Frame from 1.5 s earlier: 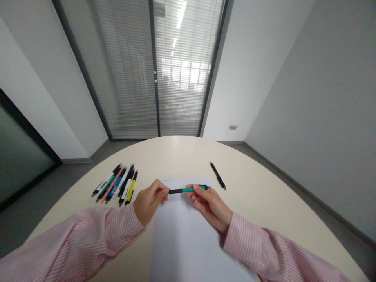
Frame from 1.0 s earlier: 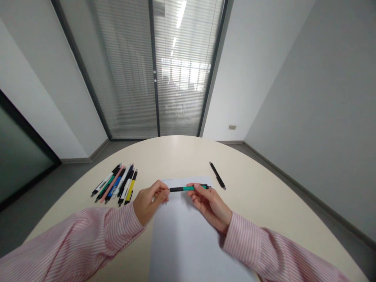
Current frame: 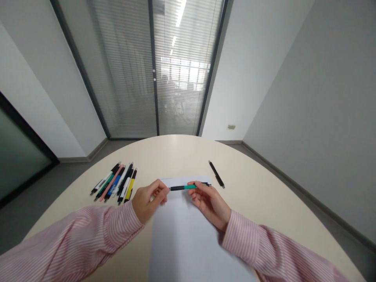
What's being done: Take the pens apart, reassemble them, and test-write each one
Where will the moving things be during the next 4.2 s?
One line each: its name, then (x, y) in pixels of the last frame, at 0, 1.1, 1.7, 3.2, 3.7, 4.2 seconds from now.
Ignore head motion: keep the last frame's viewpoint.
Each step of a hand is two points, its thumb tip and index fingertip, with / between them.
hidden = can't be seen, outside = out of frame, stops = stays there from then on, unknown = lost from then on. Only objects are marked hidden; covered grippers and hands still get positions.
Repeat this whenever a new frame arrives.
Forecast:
green pen barrel with black grip: (190, 186) (191, 186) (193, 184) (196, 192) (202, 192) (208, 188)
left hand: (167, 190)/(166, 193) (166, 192)/(161, 192) (163, 188)/(163, 186) (170, 197)/(177, 195) (169, 196)/(171, 197) (167, 197)/(164, 200)
right hand: (195, 182)/(189, 184) (196, 182)/(190, 184) (200, 181)/(196, 182) (189, 192)/(184, 192) (195, 193)/(195, 192) (202, 186)/(202, 186)

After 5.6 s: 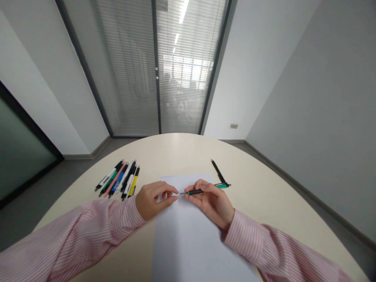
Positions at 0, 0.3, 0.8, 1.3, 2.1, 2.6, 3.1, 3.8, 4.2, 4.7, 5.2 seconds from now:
green pen barrel with black grip: (207, 189) (210, 185) (211, 185) (210, 184) (204, 184) (195, 198) (190, 202) (189, 199) (189, 199) (189, 199) (194, 197)
thin black ink refill: (182, 193) (180, 184) (178, 194) (178, 196) (178, 198) stops
left hand: (175, 196)/(177, 194) (166, 184)/(167, 184) (164, 202)/(169, 203) (173, 219)/(176, 215) (175, 219)/(179, 218) (175, 222)/(181, 218) (177, 217)/(181, 215) (175, 263)/(160, 271) (169, 261)/(160, 266) (166, 258)/(160, 263) (165, 261)/(158, 266)
right hand: (201, 189)/(199, 189) (204, 184)/(199, 181) (203, 183)/(200, 181) (202, 181)/(200, 180) (201, 183)/(200, 181) (197, 202)/(185, 194) (195, 204)/(183, 200) (178, 280)/(189, 280) (177, 273)/(187, 274) (189, 228)/(185, 238) (187, 200)/(192, 201)

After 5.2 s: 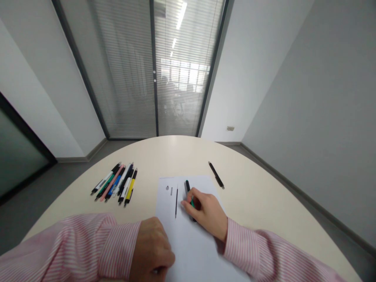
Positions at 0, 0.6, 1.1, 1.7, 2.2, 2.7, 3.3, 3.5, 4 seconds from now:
green pen barrel with black grip: (191, 200) (194, 189) (192, 189) (186, 198) (184, 198) (184, 199) (187, 193) (188, 192) (185, 202)
small pen spring: (172, 191) (172, 191) (172, 191) (172, 191) (172, 191) (172, 191) (173, 191) (173, 191) (167, 183)
thin black ink refill: (176, 203) (177, 196) (166, 188) (157, 173) (168, 183) hidden hidden hidden hidden
left hand: (163, 266)/(155, 271) (177, 214)/(180, 210) (159, 187)/(161, 185) (153, 169)/(150, 169) (167, 184)/(167, 182) (166, 184)/(166, 182) (170, 194)/(172, 188) (172, 193)/(173, 187) (165, 180)/(161, 178)
right hand: (184, 203)/(189, 204) (192, 192)/(194, 182) (192, 196)/(191, 189) (188, 204)/(181, 197) (186, 204)/(180, 197) (186, 205)/(179, 198) (188, 199)/(184, 190) (188, 199)/(184, 190) (188, 209)/(181, 202)

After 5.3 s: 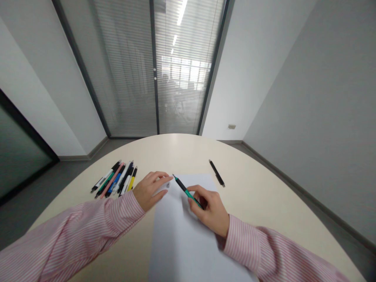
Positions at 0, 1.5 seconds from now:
left hand: (166, 189)/(173, 180) (168, 189)/(166, 186)

